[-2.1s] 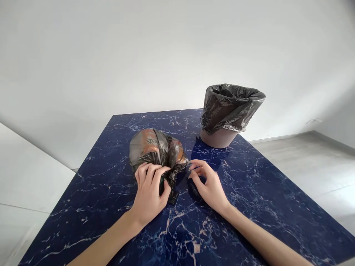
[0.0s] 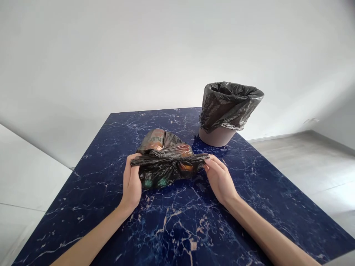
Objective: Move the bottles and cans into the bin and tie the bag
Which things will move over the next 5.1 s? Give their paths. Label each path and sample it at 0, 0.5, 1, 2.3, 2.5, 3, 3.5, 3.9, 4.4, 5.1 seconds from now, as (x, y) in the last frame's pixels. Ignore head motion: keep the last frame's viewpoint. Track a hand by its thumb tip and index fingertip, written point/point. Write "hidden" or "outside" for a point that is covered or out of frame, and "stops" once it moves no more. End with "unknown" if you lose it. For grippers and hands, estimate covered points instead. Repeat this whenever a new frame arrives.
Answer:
black plastic trash bag: (165, 160) (167, 164) (163, 162) (174, 180) (173, 182) (167, 175) (169, 170) (169, 165) stops
left hand: (136, 157)/(144, 158) (148, 168)/(156, 166) (127, 158)/(137, 156) (158, 206)/(171, 202) (160, 199)/(159, 206) (135, 181)/(130, 162) (184, 210)/(195, 198) (152, 181)/(151, 160) (161, 178)/(156, 170) (165, 182)/(160, 166)
right hand: (206, 159)/(201, 163) (189, 190)/(182, 192) (198, 174)/(190, 177) (191, 206)/(182, 220) (179, 204)/(188, 217) (188, 183)/(178, 173) (195, 180)/(193, 179) (196, 189)/(193, 186) (193, 190)/(191, 185) (192, 187)/(189, 183)

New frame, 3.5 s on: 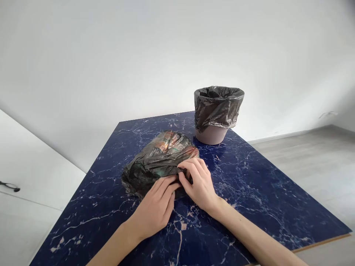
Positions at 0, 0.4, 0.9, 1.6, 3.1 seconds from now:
black plastic trash bag: (160, 163) (159, 159) (161, 161) (160, 161) (153, 177)
left hand: (173, 195)/(182, 185) (148, 173)/(147, 156) (157, 172)/(154, 167) (160, 175)/(157, 163) (34, 163)/(8, 153)
right hand: (181, 170)/(178, 168) (180, 176)/(176, 173) stops

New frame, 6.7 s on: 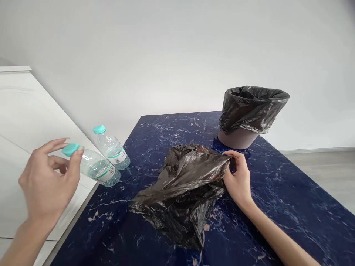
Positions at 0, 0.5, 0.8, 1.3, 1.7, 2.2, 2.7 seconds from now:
black plastic trash bag: (183, 189) (180, 191) (186, 188) (187, 178) (185, 171) stops
clear bottle with teal cap: (95, 167) (103, 163) (101, 160) stops
orange soda can: hidden hidden hidden (211, 180) (209, 181) (202, 182) hidden
left hand: (82, 152)/(64, 138) (94, 148)/(72, 135) (145, 229)/(155, 215) (185, 178)/(188, 165) (204, 185)/(198, 181) (209, 186)/(206, 165) (199, 178)/(197, 167)
right hand: (225, 163)/(225, 155) (222, 166)/(221, 157) (219, 165)/(219, 157) (225, 158)/(223, 154) (225, 160)/(220, 157) (224, 161)/(219, 155) (226, 175)/(216, 166)

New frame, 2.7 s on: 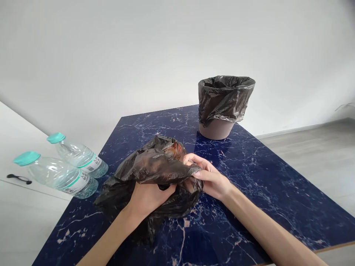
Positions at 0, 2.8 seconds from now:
black plastic trash bag: (155, 176) (150, 204)
left hand: (176, 178)/(175, 167) (129, 238)/(131, 214)
right hand: (192, 175)/(186, 165) (179, 178)/(177, 175)

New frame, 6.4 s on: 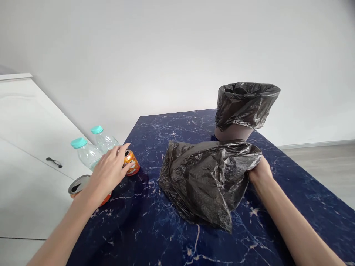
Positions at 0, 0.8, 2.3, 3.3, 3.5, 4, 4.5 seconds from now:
black plastic trash bag: (206, 181) (203, 177) (190, 175) (186, 178) (192, 181) (201, 181) (198, 180)
left hand: (130, 161)/(128, 145) (195, 177)/(197, 165) (179, 216)/(174, 195) (152, 159)/(152, 161) (150, 163)/(149, 154) (174, 179)/(183, 173) (166, 161)/(165, 152)
right hand: (250, 147)/(249, 149) (213, 199)/(203, 181) (220, 178)/(222, 160) (241, 204)/(238, 203) (237, 195)/(243, 205) (236, 187)/(243, 200) (232, 195)/(234, 197)

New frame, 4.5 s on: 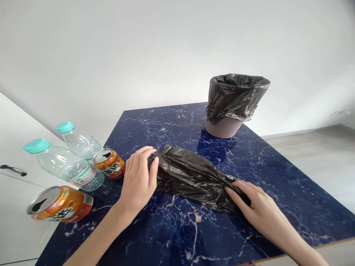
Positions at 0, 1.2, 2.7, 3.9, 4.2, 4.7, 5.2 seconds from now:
black plastic trash bag: (194, 179) (195, 176) (202, 179) (225, 170) (247, 172) (247, 169) (251, 164)
left hand: (157, 162)/(156, 151) (204, 171)/(206, 154) (158, 144)/(163, 146) (160, 146)/(165, 150) (223, 190)/(227, 173) (242, 196)/(247, 182) (186, 179)/(191, 186)
right hand: (228, 191)/(229, 192) (237, 184)/(237, 183) (229, 183)/(218, 163) (248, 182)/(254, 198) (282, 175)/(290, 191) (246, 182)/(244, 164) (233, 173)/(231, 156)

